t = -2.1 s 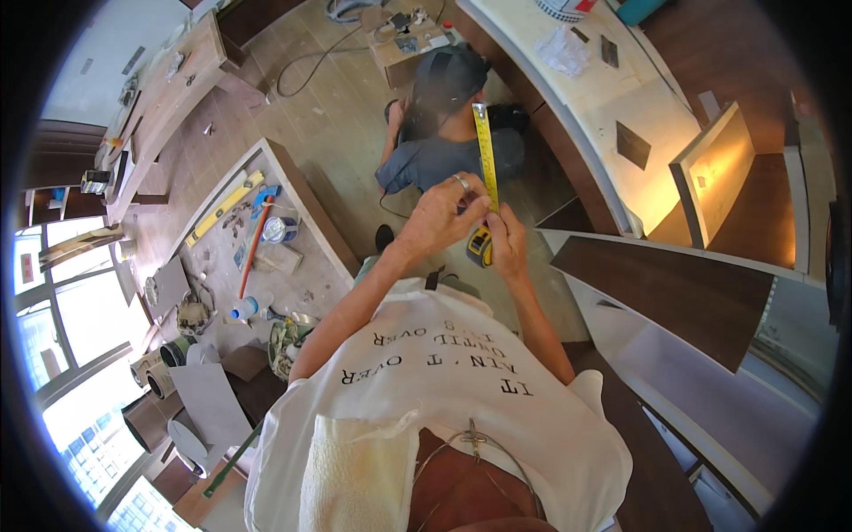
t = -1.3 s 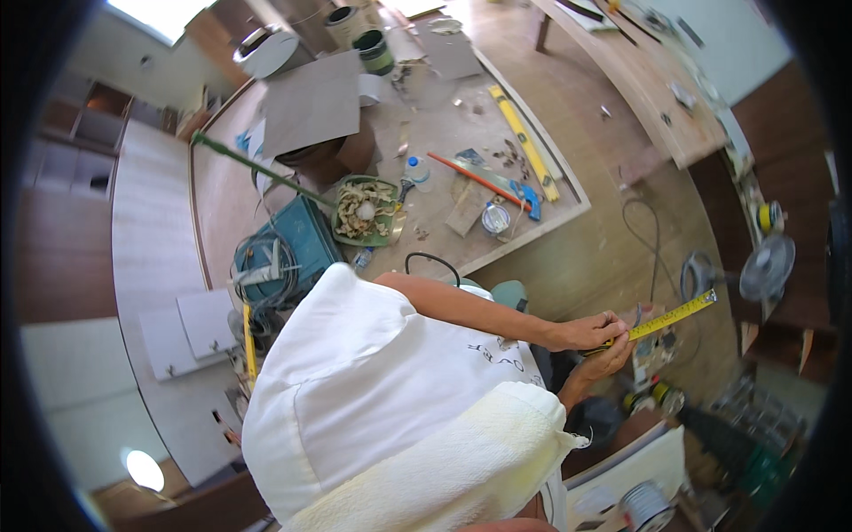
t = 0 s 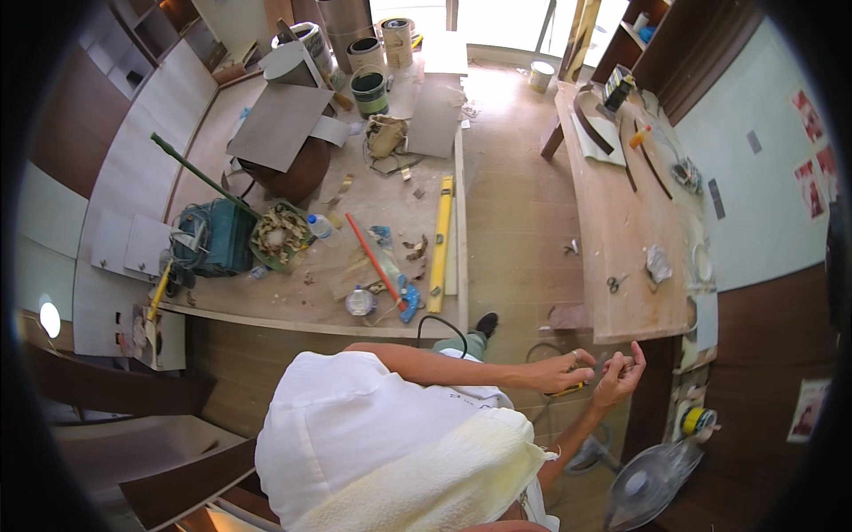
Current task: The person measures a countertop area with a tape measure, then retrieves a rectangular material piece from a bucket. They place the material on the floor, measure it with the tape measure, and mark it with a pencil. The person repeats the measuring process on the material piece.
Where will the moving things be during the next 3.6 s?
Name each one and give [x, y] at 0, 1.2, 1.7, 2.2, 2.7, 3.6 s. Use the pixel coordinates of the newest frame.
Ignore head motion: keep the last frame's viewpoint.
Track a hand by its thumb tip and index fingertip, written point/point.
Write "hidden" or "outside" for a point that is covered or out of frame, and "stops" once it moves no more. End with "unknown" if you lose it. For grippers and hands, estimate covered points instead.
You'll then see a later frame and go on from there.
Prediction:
yellow and black tape measure: [568, 386] [589, 120] [555, 70] [533, 9] outside outside
left hand: [588, 372]/[590, 362] [598, 116]/[586, 105] [563, 65]/[554, 65] [540, 7]/[535, 6] outside outside
right hand: [619, 355]/[631, 343] [600, 110]/[596, 105] [552, 58]/[547, 55] [552, 22]/[549, 21] outside outside

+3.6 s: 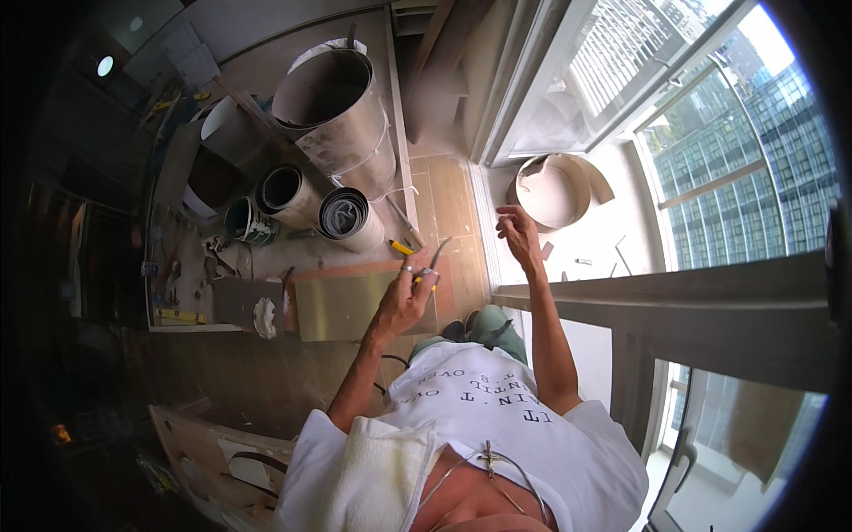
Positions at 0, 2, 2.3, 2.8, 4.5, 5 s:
yellow and black tape measure: [421, 278] [391, 40] [381, 51] [376, 47] hidden hidden
left hand: [429, 279]/[426, 254] [398, 35]/[387, 40] [385, 44]/[375, 55] [375, 42]/[368, 59] [373, 69]/[360, 76] [376, 83]/[368, 90]
right hand: [503, 220]/[498, 214] [391, 42]/[388, 46] [344, 64]/[339, 64] [360, 154]/[356, 159] [367, 111]/[370, 114] [362, 103]/[358, 110]

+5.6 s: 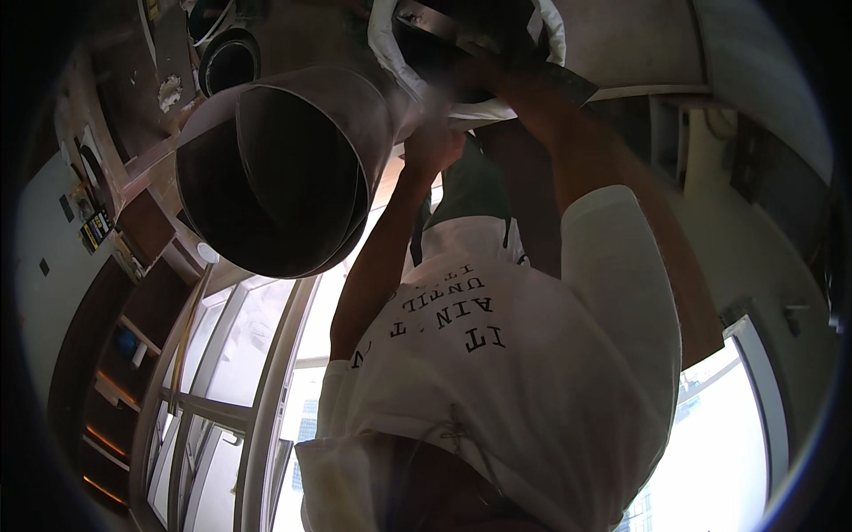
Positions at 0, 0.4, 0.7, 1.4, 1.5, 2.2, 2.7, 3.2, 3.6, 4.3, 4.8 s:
yellow and black tape measure: hidden hidden hidden hidden hidden hidden hidden hidden hidden [619, 147] [519, 140]
long narrow bent laminate strips: [446, 27] [446, 27] [446, 27] [434, 21] [434, 23] [525, 1] [520, 39] [490, 40] [480, 38] [660, 15] outside
left hand: [458, 129]/[446, 103] [453, 134]/[444, 109] [452, 132]/[448, 110] [454, 130]/[448, 109] [455, 130]/[449, 108] [455, 128]/[450, 107] [455, 124]/[446, 103] [459, 135]/[450, 105] [460, 131]/[450, 116] [650, 160]/[630, 146] [534, 150]/[524, 128]
right hand: [442, 77]/[438, 67] [428, 83]/[422, 69] [431, 84]/[423, 69] [436, 29]/[440, 14] [429, 32]/[430, 20] [585, 34]/[573, 18] [604, 75]/[604, 64] [567, 71]/[576, 75] [567, 70]/[577, 57] [767, 171]/[768, 158] [641, 43]/[652, 33]

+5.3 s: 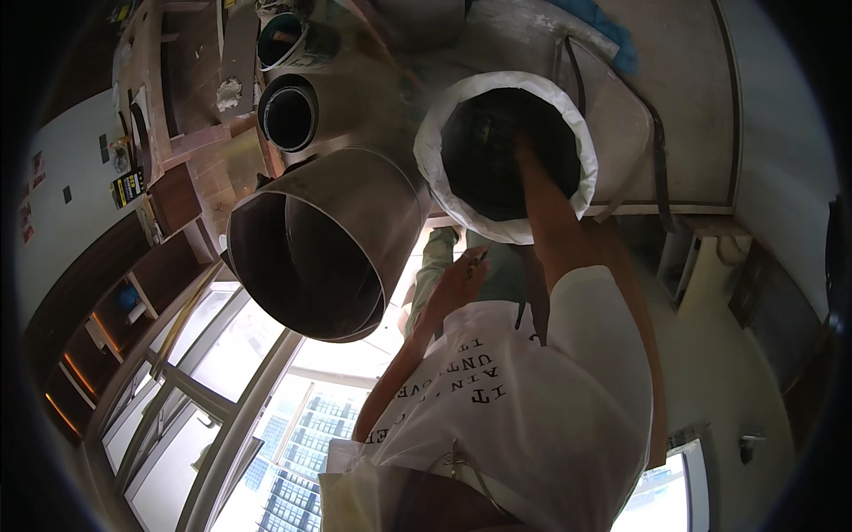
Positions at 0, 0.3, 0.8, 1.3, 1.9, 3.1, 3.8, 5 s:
yellow and black tape measure: [474, 263] [476, 262] [472, 254] [471, 248] [454, 252] [455, 222] [443, 228] [436, 232]
small clear plastic bag of parts: [490, 130] [493, 129] [499, 127] [493, 130] [501, 152] stops
left hand: [485, 268]/[481, 250] [486, 265]/[482, 251] [481, 264]/[476, 247] [480, 256]/[475, 239] [464, 261]/[460, 242] [474, 222]/[460, 216] [474, 222]/[459, 232] [475, 222]/[458, 226]
right hand: [509, 127]/[513, 127] [510, 123]/[512, 124] [491, 139]/[491, 136] [497, 147]/[496, 141] [476, 189]/[483, 185] [480, 146]/[480, 147] [487, 110]/[487, 114] [512, 165]/[509, 167]

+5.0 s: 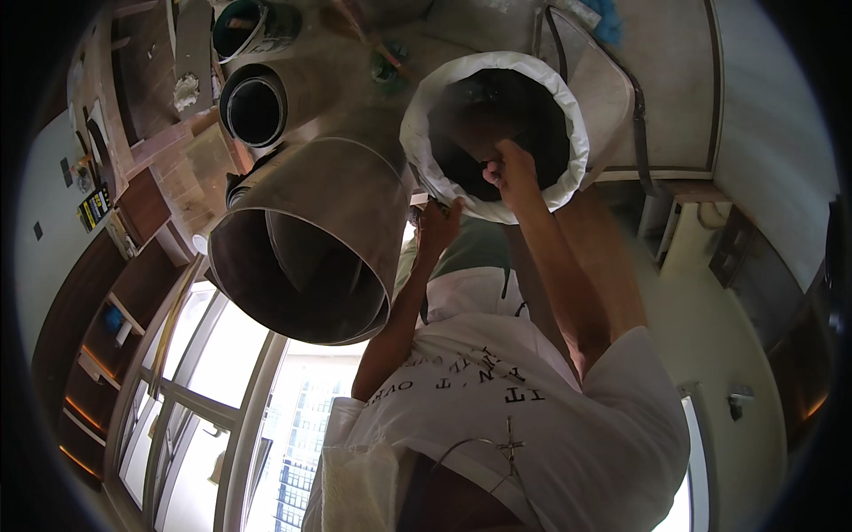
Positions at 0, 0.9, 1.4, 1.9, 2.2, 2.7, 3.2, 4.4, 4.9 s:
yellow and black tape measure: [421, 214] [498, 214] [492, 228] [394, 416] [344, 388] [289, 404] [245, 403] [214, 459] [261, 449]
wide brown rectangular laminate piece: [482, 130] [470, 158] [556, 146] [728, 281] [822, 264] hidden hidden [153, 407] [235, 423]
left hand: [461, 202]/[442, 206] [490, 226]/[475, 200] [533, 232]/[492, 202] [492, 438]/[526, 348] [374, 404]/[377, 355] [295, 415]/[287, 395] [243, 411]/[233, 395] [213, 470]/[197, 458] [253, 457]/[240, 447]
right hand: [499, 144]/[495, 146] [460, 230]/[444, 218] [555, 197]/[558, 162] unknown

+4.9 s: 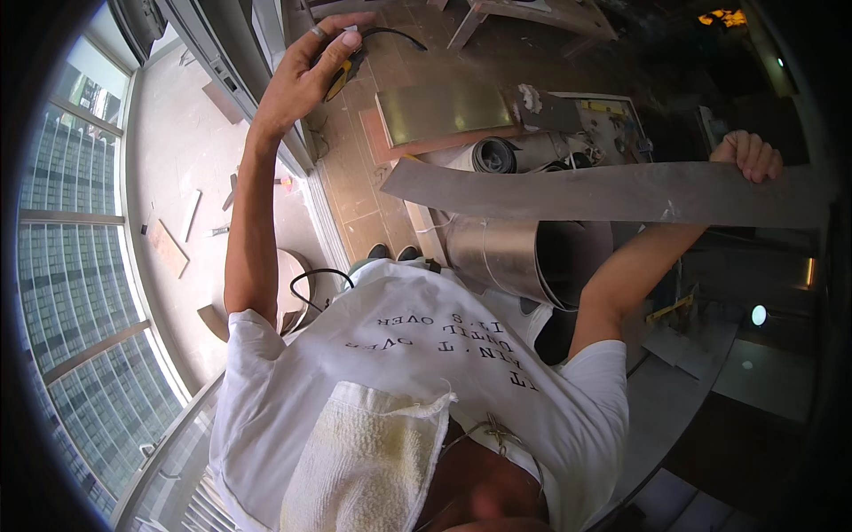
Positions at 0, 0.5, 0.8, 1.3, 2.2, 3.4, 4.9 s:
yellow and black tape measure: [341, 70] [403, 101] [459, 118] [297, 178] [139, 331] hidden [121, 109]
wide brown rectangular laminate piece: [592, 193] [577, 66] [599, 72] [284, 11] [98, 148] [91, 161] [143, 94]
left hand: [352, 43]/[368, 26] [430, 88]/[432, 77] [493, 127]/[472, 90] [322, 176]/[324, 150] [134, 317]/[134, 310] [96, 173]/[97, 166] [125, 96]/[126, 105]
right hand: [781, 167]/[768, 174] [654, 71]/[639, 56] [639, 92]/[627, 71] [378, 79]/[355, 39] [97, 128]/[109, 131] [79, 174]/[79, 169] [171, 93]/[176, 95]

